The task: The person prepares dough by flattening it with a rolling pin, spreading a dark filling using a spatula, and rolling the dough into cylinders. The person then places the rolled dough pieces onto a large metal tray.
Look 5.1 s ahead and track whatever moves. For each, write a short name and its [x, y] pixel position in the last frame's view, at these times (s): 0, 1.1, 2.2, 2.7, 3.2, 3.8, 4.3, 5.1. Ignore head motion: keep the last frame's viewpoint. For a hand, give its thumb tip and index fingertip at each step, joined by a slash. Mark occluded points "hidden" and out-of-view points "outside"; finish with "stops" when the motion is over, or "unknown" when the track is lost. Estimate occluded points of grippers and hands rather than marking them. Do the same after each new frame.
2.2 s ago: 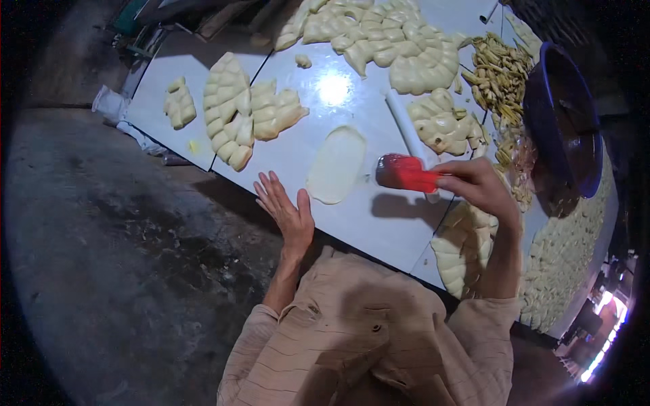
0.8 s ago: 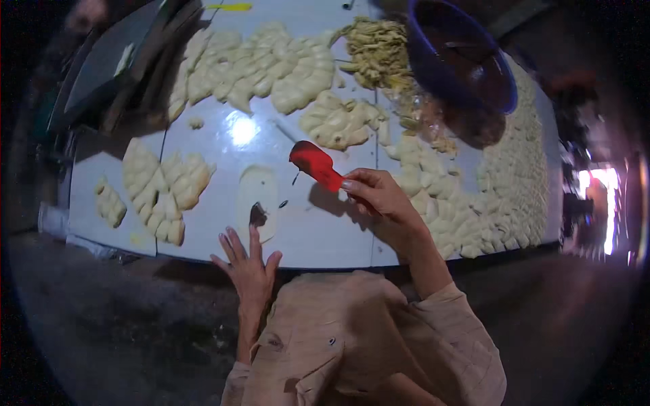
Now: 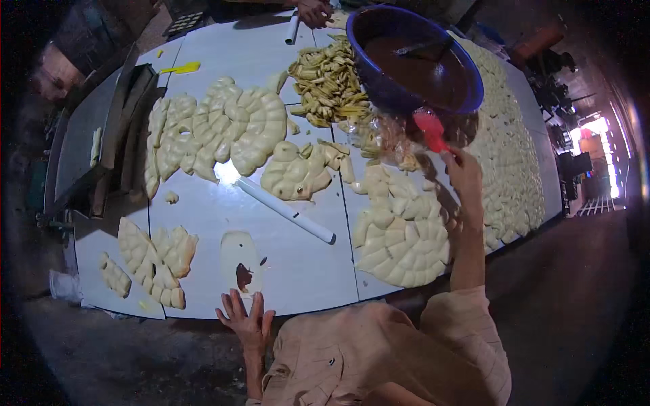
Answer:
red plastic scoop: [438, 142] hidden [399, 169] stops
piece of pale dough: [242, 263] [242, 263] [238, 266] [236, 260] [236, 257] [235, 251] [235, 247] [235, 240]
small banana strip: hidden [330, 125] [255, 274] hidden hidden hidden hidden hidden
left hand: [269, 307]/[253, 291] [276, 312]/[257, 294] [247, 294]/[246, 288] [231, 267]/[229, 259] [243, 273]/[239, 263] [232, 263]/[231, 253] [240, 263]/[234, 240] [231, 253]/[229, 243]
right hand: [441, 151]/[445, 148] [328, 122]/[327, 120] [270, 296]/[270, 286] [272, 264]/[271, 257] [262, 270]/[264, 263] [264, 257]/[262, 247] [258, 259]/[255, 236] [263, 245]/[262, 232]

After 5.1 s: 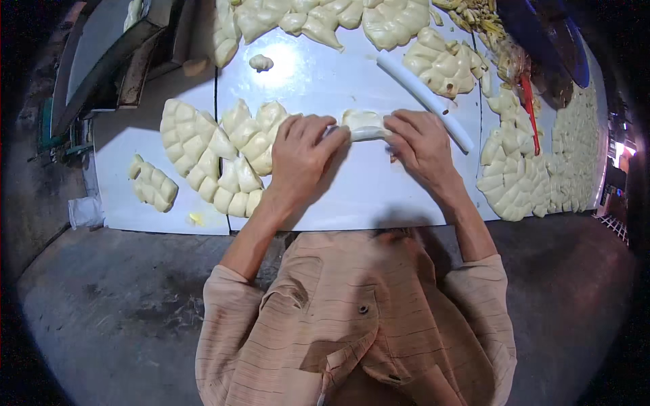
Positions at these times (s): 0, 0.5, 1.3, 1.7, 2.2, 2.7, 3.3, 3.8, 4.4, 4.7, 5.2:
piece of pale dough: [364, 127] [362, 120] [358, 109] [345, 71] [324, 74] stops
piece of pale dough: hidden hidden hidden hidden hidden [288, 105] [348, 54] [327, 127] [283, 148] [288, 188] [247, 274]
left hand: [341, 143]/[345, 130] [341, 130]/[346, 114] [344, 119]/[346, 101] [326, 82]/[326, 67] [262, 125]/[240, 86] [293, 131]/[255, 91] [291, 129]/[278, 121] [331, 139]/[326, 116] [282, 157]/[275, 132] [282, 187]/[279, 167] [253, 272]/[247, 256]
right hand: [387, 138]/[390, 122] [384, 129]/[378, 109] [377, 122]/[372, 100] [367, 81]/[361, 65] [278, 120]/[274, 97] [289, 109]/[279, 100] [349, 45]/[349, 28] [334, 141]/[331, 105] [398, 214]/[403, 173] [557, 79]/[571, 69] [297, 209]/[271, 183]

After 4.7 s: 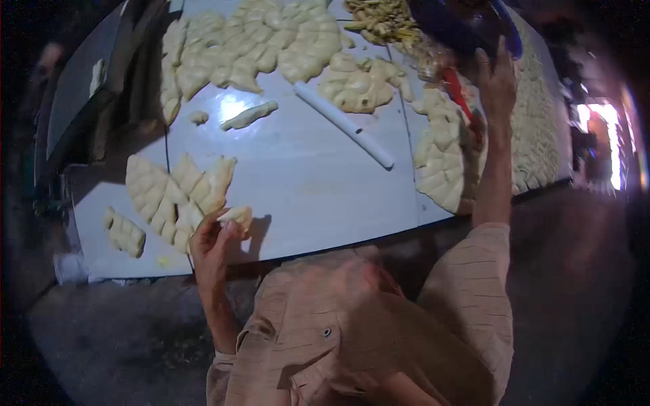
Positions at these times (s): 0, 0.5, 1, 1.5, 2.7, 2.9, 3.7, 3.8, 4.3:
white rolling pin: [345, 125] [345, 125] [345, 125] [345, 125] [346, 118] [344, 128] [295, 159] [303, 161] [322, 221]
piece of pale dough: [237, 218] [212, 300] [178, 302] [254, 238] [311, 197] [308, 202] [307, 193] stops
left hand: [233, 219]/[231, 203] [218, 299]/[212, 286] [177, 306]/[175, 299] [248, 233]/[250, 222] [333, 246]/[317, 207] [328, 255]/[311, 216] [285, 133]/[261, 98] [291, 145]/[268, 105] [317, 237]/[303, 202]
right hand: [481, 60]/[495, 45] [249, 237]/[222, 216] [240, 280]/[210, 248] [322, 204]/[328, 175] [358, 140]/[370, 114] [362, 152]/[368, 132] [313, 164]/[305, 127] [327, 178]/[320, 146] [345, 227]/[335, 202]

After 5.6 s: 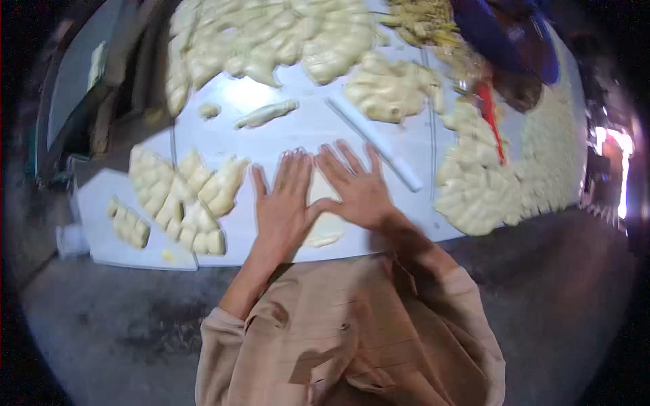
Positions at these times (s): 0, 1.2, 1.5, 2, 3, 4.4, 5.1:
red plastic scoop: [491, 117] [498, 34] [488, 32] [507, 49] [343, 212] [348, 194] [523, 75]
left hand: [327, 198]/[304, 155] [271, 224]/[233, 218] unknown
right hand: [317, 203]/[320, 159] [501, 39]/[500, 33] [491, 37]/[487, 35] [505, 44]/[502, 51] [355, 216]/[348, 202] [359, 202]/[359, 191] [526, 89]/[528, 77]

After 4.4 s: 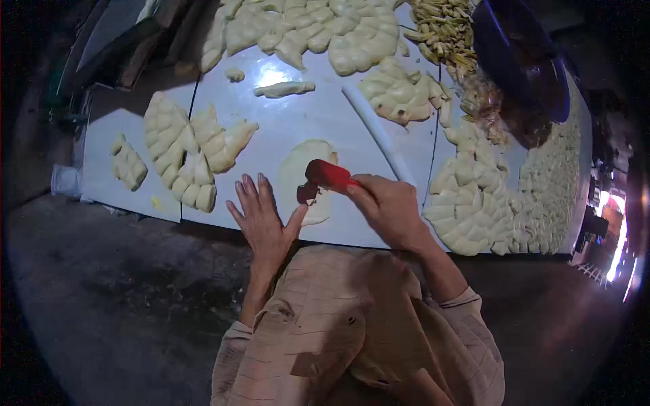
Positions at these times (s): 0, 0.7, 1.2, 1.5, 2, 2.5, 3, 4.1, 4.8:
red plastic scoop: [343, 181] [530, 103] [481, 130] [487, 132] stops
piece of pale dough: [308, 183] [308, 183] [308, 183] [308, 183] [308, 183] [308, 183] [302, 182] [304, 171] [306, 163]
small banana strip: hidden hidden hidden hidden [446, 96] [302, 203] [306, 200] hidden hidden
right hand: [352, 189]/[355, 180] [532, 116]/[535, 106] [491, 132]/[501, 130] [444, 97]/[447, 87] [449, 101]/[448, 97] [308, 204]/[313, 195] [323, 221]/[325, 210] [332, 179]/[337, 171] [322, 191]/[323, 169]

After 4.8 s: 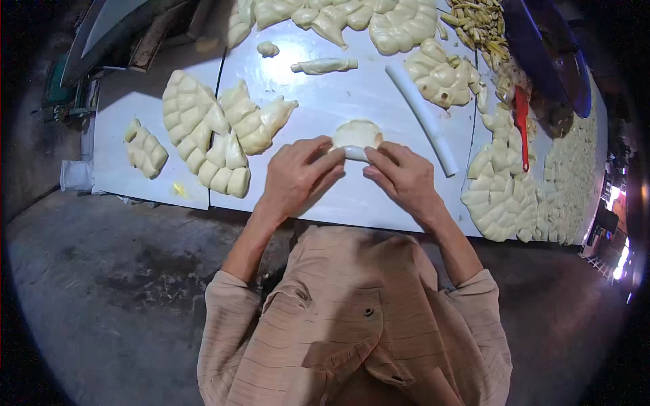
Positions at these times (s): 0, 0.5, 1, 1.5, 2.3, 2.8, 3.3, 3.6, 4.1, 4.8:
piece of pale dough: [325, 66] [325, 66] [325, 66] [325, 66] [325, 66] [323, 69] [345, 93] [344, 97] [341, 96] outside
piece of pale dough: [356, 143] [358, 143] [360, 131] [359, 125] [345, 100] [338, 103] [338, 103] [343, 105] [339, 105] outside
left hand: [340, 174]/[339, 149] [341, 164]/[338, 122] [334, 141]/[340, 123] [342, 139]/[348, 119] [322, 112]/[327, 97] [310, 73]/[308, 67] [320, 106]/[328, 92] [329, 114]/[328, 95] [318, 105]/[321, 98] [127, 12]/[119, 6]
right hand: [368, 172]/[370, 150] [372, 174]/[374, 146] [377, 141]/[377, 125] [377, 135]/[374, 115] [371, 109]/[366, 92] [341, 74]/[338, 63] [373, 103]/[368, 92] [363, 113]/[359, 90] [365, 103]/[361, 93] outside

